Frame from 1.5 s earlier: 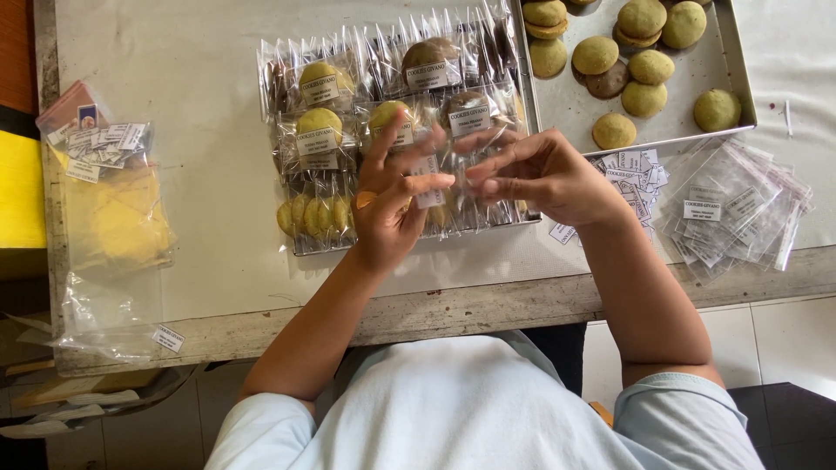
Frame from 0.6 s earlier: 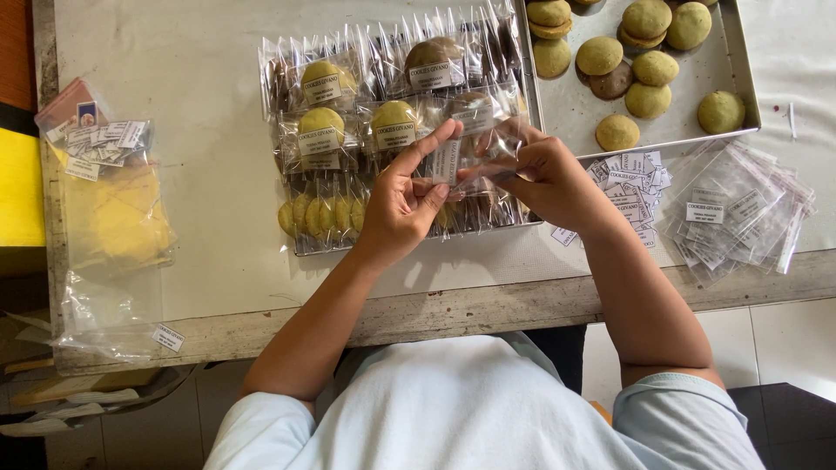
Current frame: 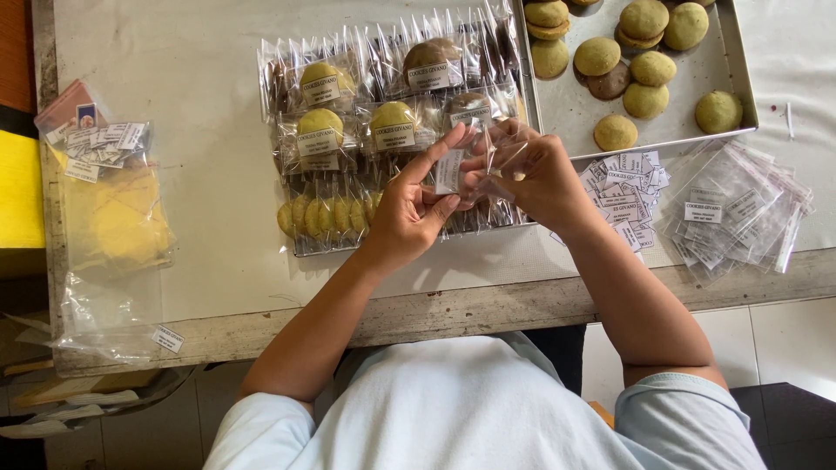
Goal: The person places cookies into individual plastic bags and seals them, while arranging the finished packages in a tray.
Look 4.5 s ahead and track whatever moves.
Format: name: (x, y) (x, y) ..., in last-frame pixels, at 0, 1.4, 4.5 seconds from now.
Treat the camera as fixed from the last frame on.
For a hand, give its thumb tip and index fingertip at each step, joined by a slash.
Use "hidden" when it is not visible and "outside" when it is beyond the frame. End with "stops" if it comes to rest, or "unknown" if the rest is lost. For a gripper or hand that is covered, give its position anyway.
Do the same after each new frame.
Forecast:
clear plastic bag with white label: (481, 161) (470, 169) (457, 151)
left hand: (460, 198)/(458, 127) (448, 187)/(449, 120) (437, 166)/(444, 144)
right hand: (467, 179)/(483, 183) (473, 173)/(467, 167) unknown

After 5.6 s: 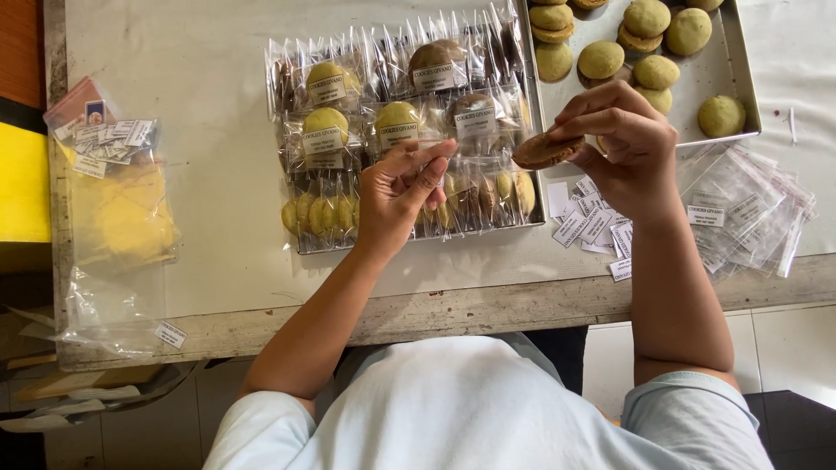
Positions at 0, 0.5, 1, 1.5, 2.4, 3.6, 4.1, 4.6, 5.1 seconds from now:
clear plastic bag with white label: (460, 154) (464, 157) (472, 167) (477, 173) (472, 177) (497, 150) (475, 151) (476, 145) (474, 166)
brown chocolate sandwich cookie: (547, 150) (532, 146) (498, 166) (485, 171) (454, 176) (498, 178) (471, 177) (474, 167) (474, 171)
left hand: (441, 171)/(448, 149) (443, 169)/(451, 146) (451, 179)/(458, 139) (461, 203)/(463, 137) (471, 212)/(466, 134) (464, 192)/(476, 167) (436, 163)/(424, 147) (442, 168)/(445, 148) (440, 169)/(449, 160)
right hand: (567, 140)/(559, 130) (558, 137)/(548, 138) (533, 159)/(516, 171) (510, 171)/(505, 178) (484, 185)/(490, 170) (515, 142)/(527, 137) (503, 152)/(502, 156) (499, 165)/(509, 149) (501, 163)/(513, 151)

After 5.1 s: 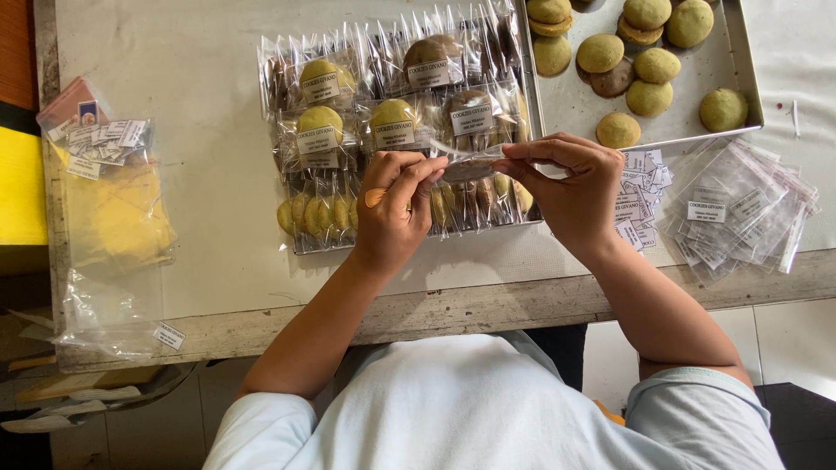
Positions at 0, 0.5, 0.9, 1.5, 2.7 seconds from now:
clear plastic bag with white label: (469, 164) (469, 184) (481, 175) (481, 142) (479, 110)
brown chocolate sandwich cookie: (469, 170) (467, 183) (478, 175) (481, 143) (475, 106)
left hand: (435, 168)/(444, 158) (430, 169)/(441, 167) (466, 199)/(431, 128) (454, 183)/(414, 121) (430, 163)/(424, 110)
right hand: (497, 162)/(509, 149) (496, 157)/(499, 162) (508, 141)/(516, 147) (504, 149)/(519, 102) (741, 174)/(777, 165)

